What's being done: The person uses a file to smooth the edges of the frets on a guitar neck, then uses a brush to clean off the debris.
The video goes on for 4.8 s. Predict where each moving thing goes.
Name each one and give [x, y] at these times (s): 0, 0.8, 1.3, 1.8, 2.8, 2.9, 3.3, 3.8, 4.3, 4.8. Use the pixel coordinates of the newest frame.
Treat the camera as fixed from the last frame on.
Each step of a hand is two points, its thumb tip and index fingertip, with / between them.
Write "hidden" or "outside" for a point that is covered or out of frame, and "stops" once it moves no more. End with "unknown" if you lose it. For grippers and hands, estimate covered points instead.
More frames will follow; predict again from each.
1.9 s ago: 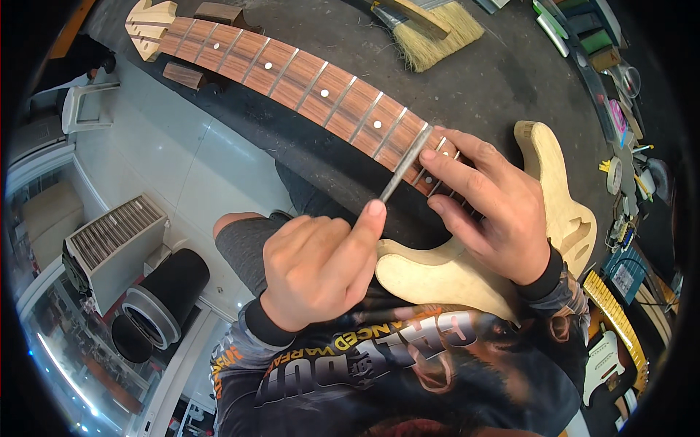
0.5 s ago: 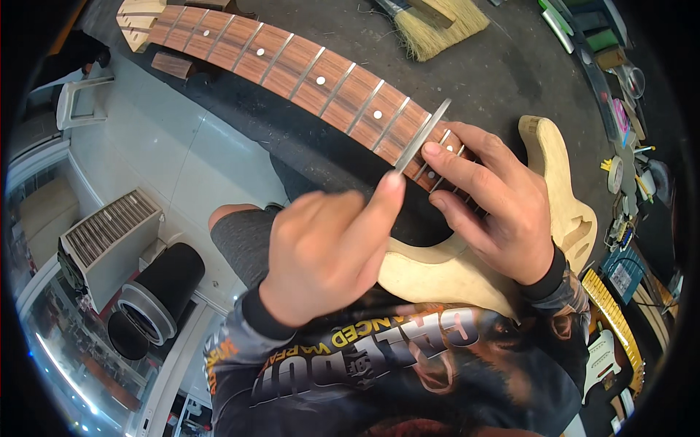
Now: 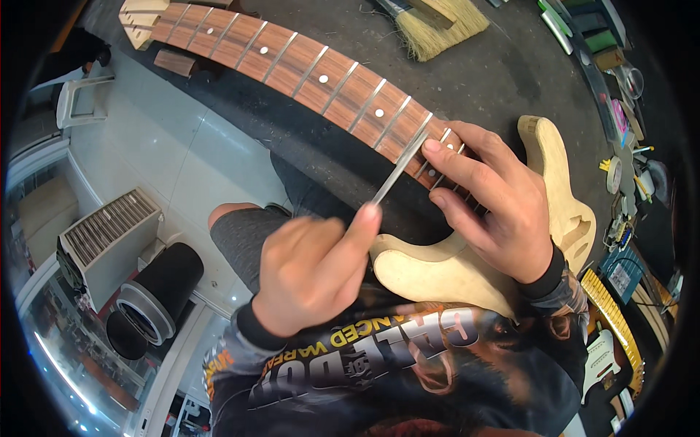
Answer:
metal fret file: [394, 177] [374, 197] [419, 133] [371, 205] [428, 127] [387, 187] [380, 191] [418, 127] [400, 160] [413, 136]
left hand: [348, 224]/[382, 190] [335, 251]/[364, 210] [353, 213]/[393, 175] [336, 261]/[361, 224] [368, 199]/[407, 158] [338, 238]/[374, 201] [333, 241]/[367, 207] [367, 216]/[406, 158] [356, 217]/[391, 178] [364, 221]/[398, 166]

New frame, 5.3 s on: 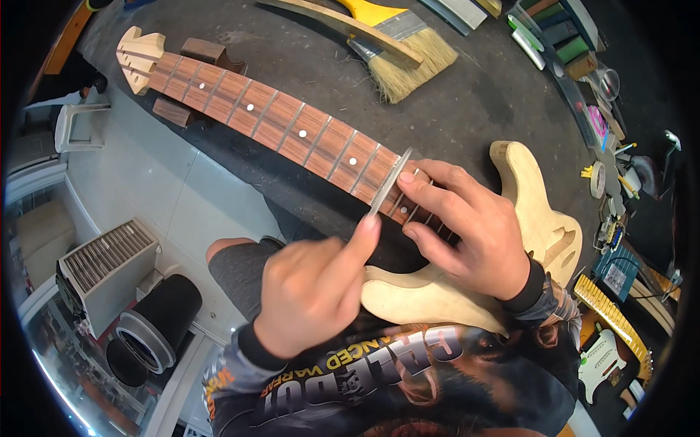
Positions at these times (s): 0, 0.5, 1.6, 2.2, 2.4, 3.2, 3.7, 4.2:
metal fret file: [386, 189] [354, 245] [357, 235] [389, 178] [358, 247] [365, 217] [354, 246] [405, 161]
left hand: [351, 257]/[376, 209] [323, 298]/[342, 264] [324, 288]/[346, 255] [349, 252]/[377, 203] [319, 297]/[341, 266] [330, 265]/[359, 224] [317, 294]/[338, 269] [349, 234]/[382, 196]
right hand: [411, 224]/[401, 175] [408, 224]/[399, 181] [408, 225]/[408, 186] [411, 222]/[409, 183] [408, 225]/[407, 185] [410, 224]/[408, 184] [408, 224]/[409, 185] [412, 223]/[414, 182]

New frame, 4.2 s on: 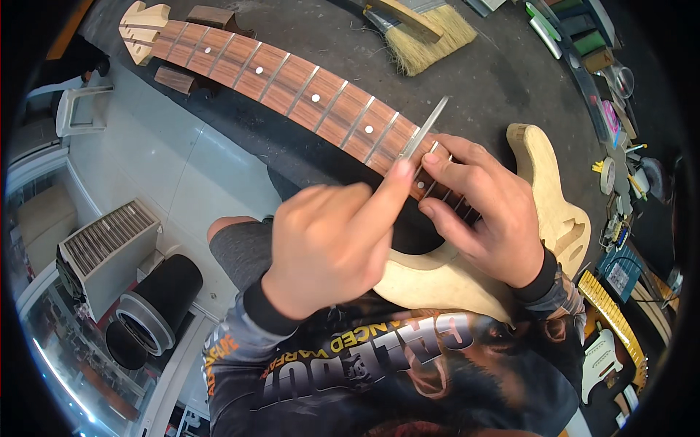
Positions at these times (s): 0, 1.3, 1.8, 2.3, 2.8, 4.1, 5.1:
metal fret file: [420, 134] [394, 155] [363, 211] [146, 162] [304, 156] [406, 160] [395, 175]
left hand: [358, 209]/[395, 169] [344, 225]/[378, 187] [326, 272]/[351, 228] [139, 227]/[131, 146] [277, 191]/[293, 162] [362, 229]/[389, 196] [359, 238]/[379, 204]
right hand: [425, 200]/[429, 157] [418, 203]/[419, 160] [420, 203]/[421, 160] [417, 220]/[391, 170] [471, 160]/[474, 113] [432, 217]/[424, 167] [432, 220]/[419, 167]

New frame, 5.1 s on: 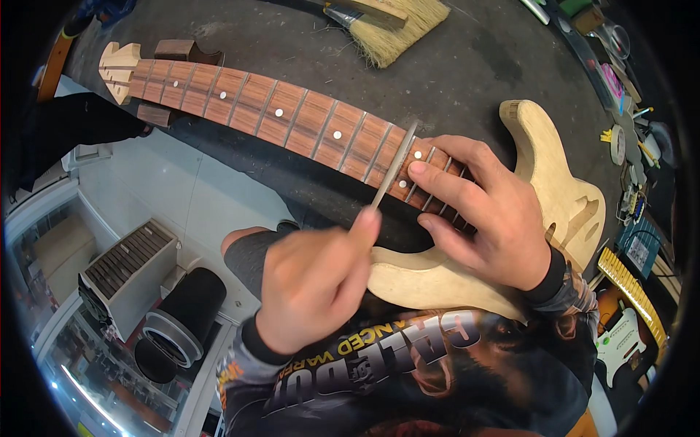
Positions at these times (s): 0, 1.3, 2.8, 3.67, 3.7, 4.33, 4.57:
metal fret file: [390, 175] [376, 199] [406, 145] [368, 222] [367, 222] [404, 152] [368, 230]
left hand: [361, 241]/[375, 207] [355, 238]/[370, 219] [368, 222]/[384, 188] [341, 267]/[349, 252] [342, 267]/[351, 251] [368, 224]/[383, 200] [340, 273]/[348, 268]

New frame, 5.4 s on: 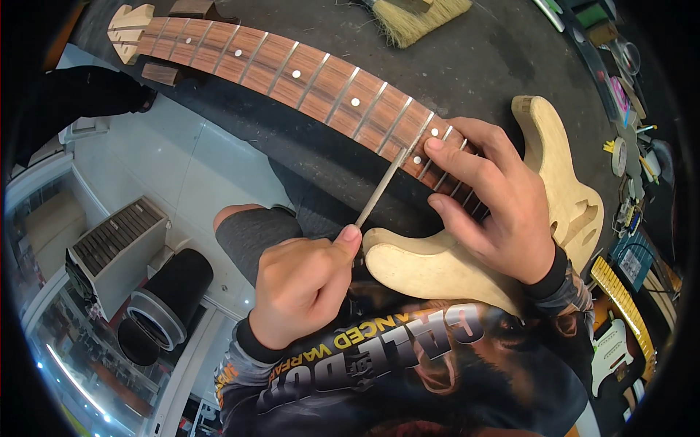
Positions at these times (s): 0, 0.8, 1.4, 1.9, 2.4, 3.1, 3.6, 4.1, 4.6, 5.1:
metal fret file: [375, 197] [391, 167] [366, 205] [403, 162] [373, 200] [198, 168] [245, 176] [257, 174] stops
yellow-handled paintbrush: [407, 9] [407, 9] [407, 9] [407, 9] [407, 9] [407, 9] [407, 9] outside [490, 32] [494, 92]
left hand: [354, 228]/[368, 212] [356, 218]/[376, 195] [330, 250]/[341, 244] [360, 217]/[380, 196] [340, 245]/[353, 232] [215, 195]/[196, 178] [256, 188]/[250, 184] [264, 182]/[259, 177] [266, 178]/[261, 172] [264, 184]/[260, 178]
right hand: [440, 195]/[431, 140] [441, 194]/[431, 138] [441, 193]/[432, 138] [444, 194]/[437, 138] [440, 195]/[433, 140] [461, 36]/outside outside outside [512, 37]/[504, 1] [512, 69]/outside

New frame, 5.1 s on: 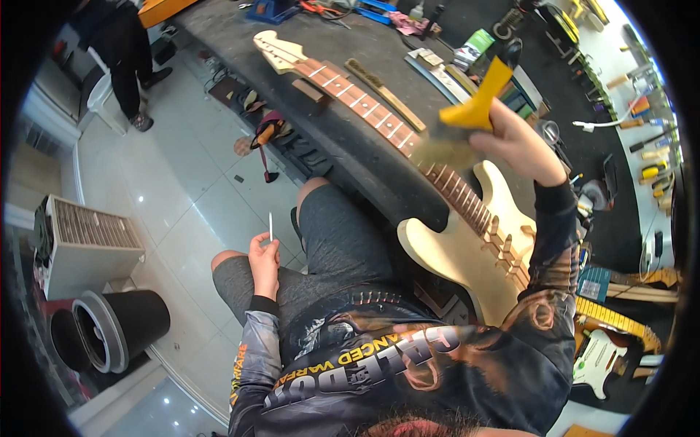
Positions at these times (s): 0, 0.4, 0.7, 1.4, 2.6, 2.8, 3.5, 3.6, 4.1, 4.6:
metal fret file: [271, 228] [275, 229] [268, 226] [268, 224] [432, 180] [427, 186] [427, 181] [417, 196] [425, 184] [426, 187]
yellow-handled paintbrush: [465, 120] [354, 65] [318, 35] [496, 133] [449, 112] stops
left hand: [275, 237]/[270, 232] [280, 234]/[275, 229] [272, 235]/[268, 231] [270, 234]/[266, 227] [407, 211]/[424, 188] [400, 216]/[420, 193] [394, 219]/[420, 190] [387, 229]/[413, 201] [394, 220]/[419, 191] [394, 223]/[419, 196]
right hand: [471, 135]/[460, 106] [362, 69]/[364, 51] [322, 40]/[328, 21] [508, 150]/[511, 130] [454, 202]/[452, 177] [445, 214]/[438, 178] [445, 227]/[429, 185] [446, 224]/[430, 184] [442, 221]/[429, 181] [451, 224]/[432, 186]

